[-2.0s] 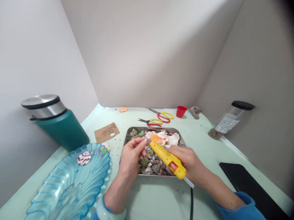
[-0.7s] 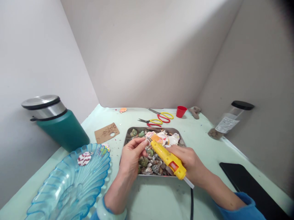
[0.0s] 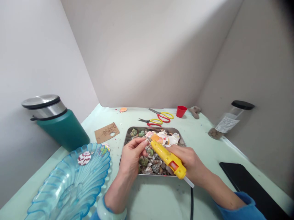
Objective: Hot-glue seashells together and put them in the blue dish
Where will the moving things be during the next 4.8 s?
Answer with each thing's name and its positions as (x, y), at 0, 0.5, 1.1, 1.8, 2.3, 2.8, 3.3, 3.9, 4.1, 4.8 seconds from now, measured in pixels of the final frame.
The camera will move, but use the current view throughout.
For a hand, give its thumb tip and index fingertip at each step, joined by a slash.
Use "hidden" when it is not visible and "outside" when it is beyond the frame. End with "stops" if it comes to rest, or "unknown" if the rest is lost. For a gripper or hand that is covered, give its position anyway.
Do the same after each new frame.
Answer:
yellow hot glue gun: (169, 159) (168, 158) (168, 158) (168, 158) (168, 155) (168, 159) (168, 159) (175, 130) (167, 128) (176, 129)
small white seashell: (148, 141) (148, 140) (148, 140) (148, 140) (148, 140) (148, 141) (147, 141) (149, 140) (152, 140) (163, 142)
left hand: (150, 140)/(147, 139) (149, 140)/(147, 139) (149, 140)/(147, 140) (149, 140)/(147, 139) (149, 140)/(147, 139) (149, 140)/(147, 139) (148, 140)/(147, 139) (150, 141)/(150, 138) (151, 142)/(150, 138) (149, 142)/(149, 147)
right hand: (167, 161)/(165, 156) (167, 161)/(165, 156) (167, 161)/(165, 156) (167, 161)/(164, 155) (167, 159)/(166, 156) (167, 160)/(165, 157) (167, 161)/(165, 157) (162, 138)/(163, 132) (153, 137)/(155, 129) (163, 138)/(164, 132)

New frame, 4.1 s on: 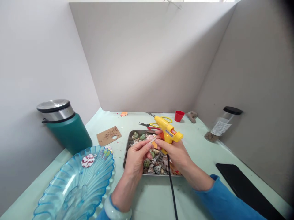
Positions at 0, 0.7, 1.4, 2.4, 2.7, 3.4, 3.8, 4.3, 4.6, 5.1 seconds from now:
yellow hot glue gun: (168, 131) (175, 132) (181, 132) (178, 135) (176, 135) (173, 135) stops
small white seashell: (154, 142) (163, 143) (167, 143) (165, 143) (164, 144) (162, 144) stops
left hand: (153, 143)/(152, 140) (151, 144)/(150, 149) (158, 145)/(154, 144) (155, 142)/(156, 137) (158, 145)/(156, 139) (159, 147)/(158, 140) (161, 147)/(159, 140) stops
right hand: (156, 138)/(156, 132) (164, 140)/(164, 134) (169, 138)/(169, 133) (165, 141)/(165, 136) (165, 141)/(164, 137) (163, 142)/(162, 138) (163, 143)/(164, 143) (164, 143)/(163, 140) stops

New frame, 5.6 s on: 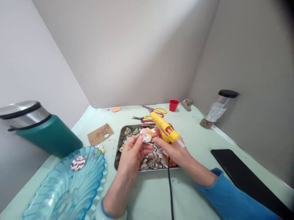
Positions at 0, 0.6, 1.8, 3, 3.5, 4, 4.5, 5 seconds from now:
left hand: (146, 136)/(145, 136) (152, 142)/(151, 133) (149, 141)/(150, 131) (149, 141)/(149, 137) (149, 139)/(150, 134) (149, 140)/(148, 135) (149, 142)/(151, 136) (152, 144)/(151, 134)

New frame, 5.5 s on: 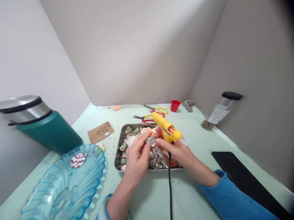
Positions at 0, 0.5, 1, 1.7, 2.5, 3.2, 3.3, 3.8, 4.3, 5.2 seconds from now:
yellow hot glue gun: (166, 128) (165, 128) (164, 129) (163, 131) (164, 129) (163, 129) (165, 128) (165, 132) (166, 143) (163, 139)
small white seashell: (152, 142) (152, 142) (152, 142) (151, 142) (153, 140) (153, 140) (151, 141) hidden hidden (128, 150)
round grey and white seashell: (150, 140) (150, 141) (151, 141) (150, 142) (152, 140) (152, 140) (150, 139) (141, 140) (138, 141) (127, 149)
left hand: (150, 143)/(153, 133) (150, 143)/(155, 135) (150, 143)/(155, 135) (151, 143)/(156, 137) (155, 144)/(154, 134) (155, 144)/(155, 135) (151, 141)/(150, 132) (144, 144)/(142, 134) (136, 146)/(136, 134) (125, 147)/(132, 143)
right hand: (157, 139)/(155, 134) (156, 139)/(153, 132) (156, 140)/(153, 134) (155, 143)/(154, 138) (156, 139)/(154, 130) (156, 139)/(153, 133) (156, 136)/(154, 132) (160, 138)/(162, 137) (163, 149)/(158, 147) (159, 146)/(166, 150)

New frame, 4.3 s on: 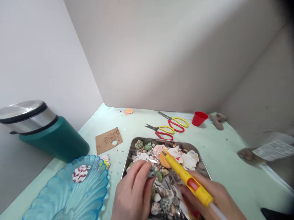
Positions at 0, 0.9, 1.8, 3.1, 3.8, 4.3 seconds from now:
yellow hot glue gun: (188, 180) (186, 175) (209, 183) (200, 180) stops
small white seashell: hidden (137, 191) (161, 177) (158, 175) stops
round grey and white seashell: (151, 174) (136, 188) (160, 174) (157, 173) stops
left hand: (147, 178)/(149, 164) (134, 187)/(142, 177) (164, 174)/(164, 164) (159, 171)/(162, 163) stops
right hand: (185, 190)/(176, 181) (179, 187)/(189, 193) (193, 189)/(192, 184) (190, 189)/(192, 190) stops

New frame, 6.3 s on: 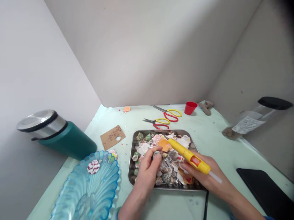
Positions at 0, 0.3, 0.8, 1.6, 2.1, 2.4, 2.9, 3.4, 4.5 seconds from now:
yellow hot glue gun: (190, 156) (190, 157) (189, 157) (188, 156) (188, 156) (191, 157) (189, 167) (188, 168) (192, 159)
left hand: (160, 153)/(162, 150) (161, 153)/(163, 152) (158, 153)/(161, 151) (159, 153)/(162, 151) (160, 152)/(162, 146) (158, 150)/(158, 148) (157, 149)/(155, 147) (158, 151)/(155, 150) (154, 149)/(157, 146)
right hand: (182, 164)/(183, 163) (182, 165)/(183, 164) (183, 164)/(182, 161) (182, 165)/(181, 160) (183, 165)/(182, 161) (185, 165)/(188, 168) (183, 175)/(187, 176) (182, 175)/(183, 174) (184, 167)/(186, 168)

